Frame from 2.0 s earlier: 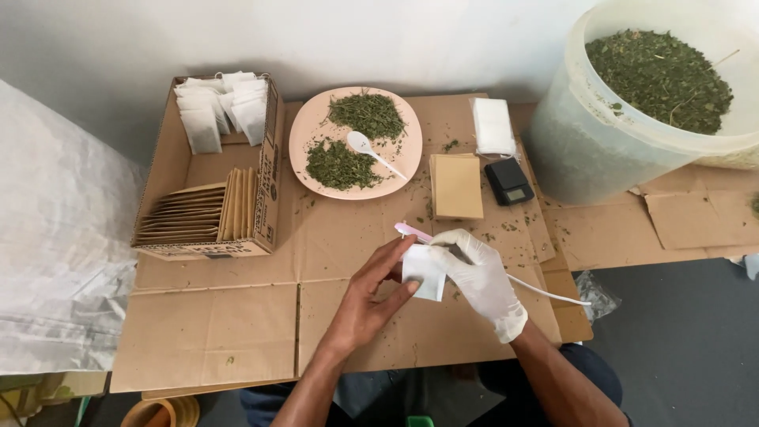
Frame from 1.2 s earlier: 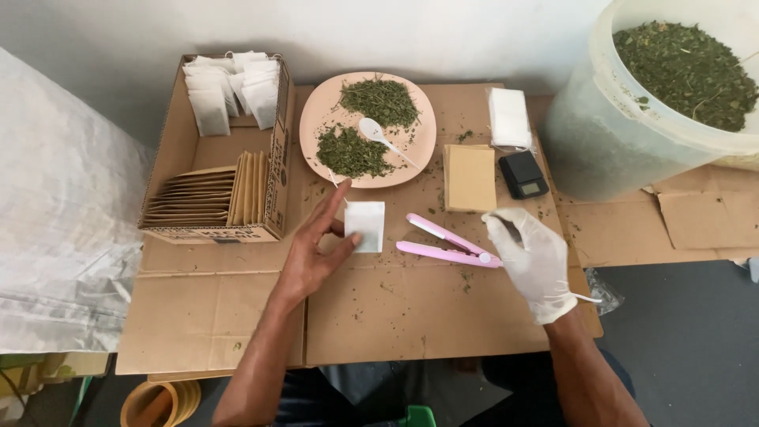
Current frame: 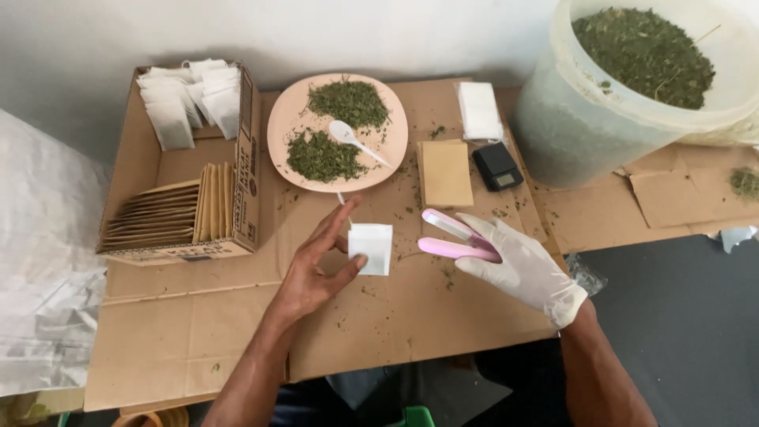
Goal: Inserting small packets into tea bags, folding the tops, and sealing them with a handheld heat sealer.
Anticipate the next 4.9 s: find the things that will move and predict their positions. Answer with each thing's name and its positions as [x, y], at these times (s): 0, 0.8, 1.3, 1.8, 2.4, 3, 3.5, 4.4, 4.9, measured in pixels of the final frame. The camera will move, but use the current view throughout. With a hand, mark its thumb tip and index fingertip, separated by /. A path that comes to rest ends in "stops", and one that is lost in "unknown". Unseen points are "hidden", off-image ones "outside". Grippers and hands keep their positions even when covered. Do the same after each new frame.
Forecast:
white filled tea bag with string: [370, 249] [394, 273] stops
pink handheld heat sealer: [459, 241] [416, 253] [414, 251] [413, 251] [408, 252] stops
left hand: [362, 259]/[350, 200] [385, 276]/[392, 227] [384, 275]/[389, 225] [383, 276]/[385, 224] [382, 275]/[384, 223] stops
right hand: [435, 266]/[440, 210] [415, 272]/[417, 239] [413, 267]/[415, 238] stops

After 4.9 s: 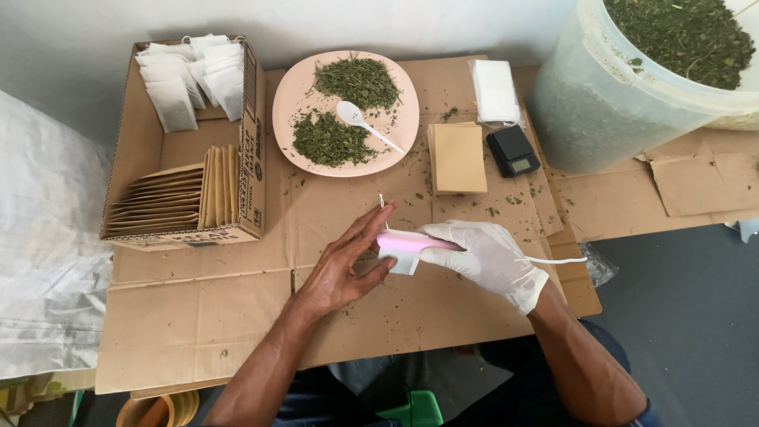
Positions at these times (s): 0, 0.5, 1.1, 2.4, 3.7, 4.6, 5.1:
left hand: [390, 265]/[390, 208] [390, 266]/[391, 209] [390, 266]/[393, 209] [392, 266]/[391, 208] [388, 256]/[381, 199] stops

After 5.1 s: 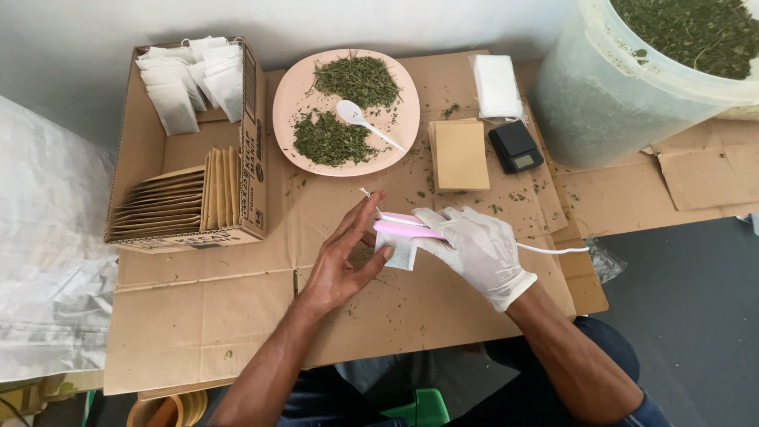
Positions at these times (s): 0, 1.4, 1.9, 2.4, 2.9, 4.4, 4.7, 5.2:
white filled tea bag with string: [397, 249] [397, 249] [397, 248] [347, 210] [350, 211] [353, 215] stops
pink handheld heat sealer: [415, 228] [416, 229] [417, 227] [444, 215] [441, 230] [450, 234] stops
left hand: [387, 253]/[376, 196] [388, 252]/[376, 195] [388, 252]/[376, 196] [339, 223]/[302, 169] [341, 224]/[305, 171] [343, 224]/[312, 173] stops
right hand: [421, 240]/[422, 216] [421, 241]/[420, 218] [422, 240]/[422, 215] [442, 234]/[447, 198] [436, 249]/[442, 211] [468, 198]/[464, 179] [470, 186]/[466, 178] [488, 168]/[490, 174]

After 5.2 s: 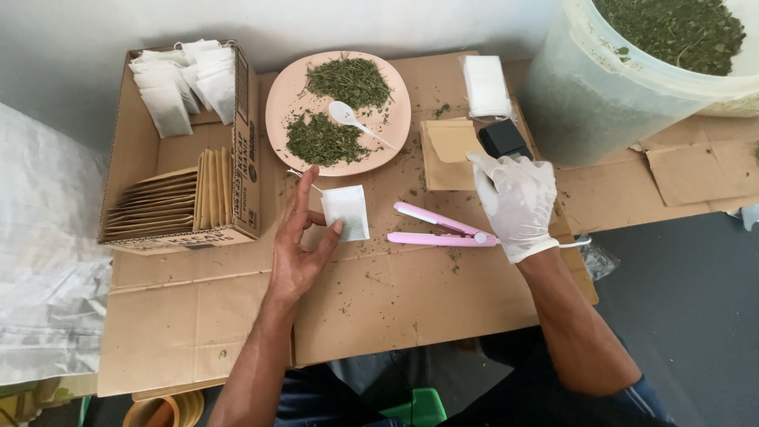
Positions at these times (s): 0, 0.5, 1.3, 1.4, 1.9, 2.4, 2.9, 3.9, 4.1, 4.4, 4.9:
white filled tea bag with string: [345, 213] [347, 216] [421, 241] [419, 239] [411, 237] [451, 188] [416, 208] [430, 254] [432, 256] [424, 252] [443, 259]
brown kraft paper pouch: [454, 144] [460, 149] [394, 268] [392, 270] [389, 264] [388, 234] [394, 239] [408, 242] [410, 243] [404, 243] [412, 256]
left hand: [335, 224]/[305, 172] [337, 226]/[306, 173] [400, 244]/[413, 180] [401, 244]/[410, 181] [398, 242]/[410, 181] [375, 228]/[343, 153] [380, 230]/[359, 166] [419, 256]/[428, 225] [419, 261]/[426, 224] [417, 254]/[423, 221] [412, 242]/[424, 233]
right hand: [477, 166]/[479, 171] [493, 158]/[486, 150] [428, 239]/[421, 218] [429, 239]/[421, 221] [421, 230]/[419, 215] [461, 185]/[468, 146] [428, 225]/[419, 220] [413, 231]/[416, 228] [416, 233]/[415, 229] [422, 230]/[417, 225] [422, 242]/[424, 242]

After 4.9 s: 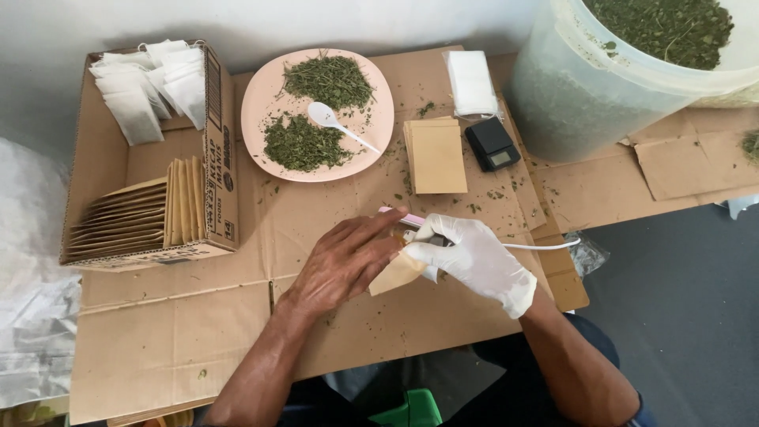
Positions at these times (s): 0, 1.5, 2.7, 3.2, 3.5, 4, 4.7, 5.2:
white filled tea bag with string: [429, 270] [412, 315] hidden hidden hidden [424, 217] [407, 220] [394, 219]
brown kraft paper pouch: [396, 272] [381, 324] [393, 278] [400, 279] [403, 278] [377, 252] stops
left hand: [397, 254]/[409, 245] [403, 289]/[408, 284] [400, 304]/[420, 239] [406, 300]/[423, 243] [414, 297]/[425, 235] [395, 276]/[377, 218] [405, 281]/[376, 216] [404, 276]/[370, 215]
right hand: [407, 253]/[410, 253] [416, 283]/[422, 285] [394, 271]/[395, 271] [392, 269]/[389, 254] [390, 269]/[387, 244] [442, 220]/[437, 199] [416, 227]/[411, 212] [401, 233]/[395, 225]

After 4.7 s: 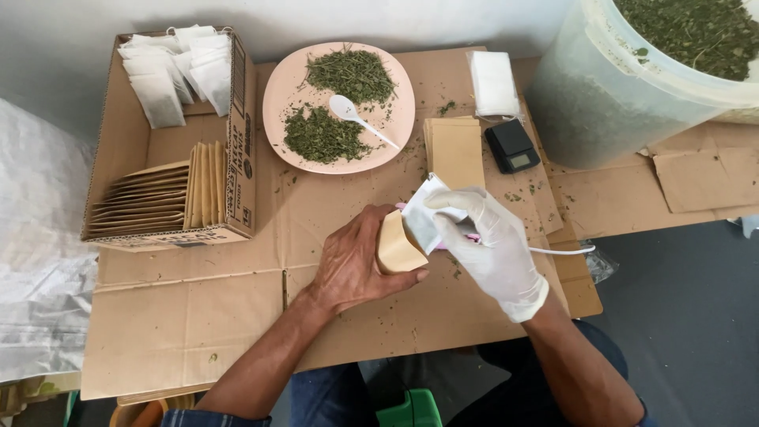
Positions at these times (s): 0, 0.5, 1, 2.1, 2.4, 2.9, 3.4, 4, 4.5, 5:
white filled tea bag with string: [428, 213] [417, 211] [412, 221] [411, 230] [408, 236] hidden hidden hidden hidden hidden
brown kraft paper pouch: [400, 244] [396, 241] [391, 235] [391, 234] [393, 238] [394, 241] [398, 240] [411, 221] [415, 228] [405, 224]
left hand: [422, 275]/[395, 209] [420, 270]/[389, 208] [414, 256]/[380, 201] [407, 251]/[386, 206] [402, 251]/[389, 213] [398, 249]/[392, 221] [398, 247]/[389, 223] [375, 223]/[386, 212] [377, 232]/[387, 209] [381, 233]/[387, 210]
right hand: [437, 221]/[433, 206] [423, 226]/[418, 217] [412, 234]/[416, 200] [403, 251]/[397, 225] [390, 261]/[379, 228] [389, 263]/[376, 243] [389, 262]/[376, 248] [429, 232]/[409, 215] [418, 242]/[393, 223] [432, 251]/[409, 225]

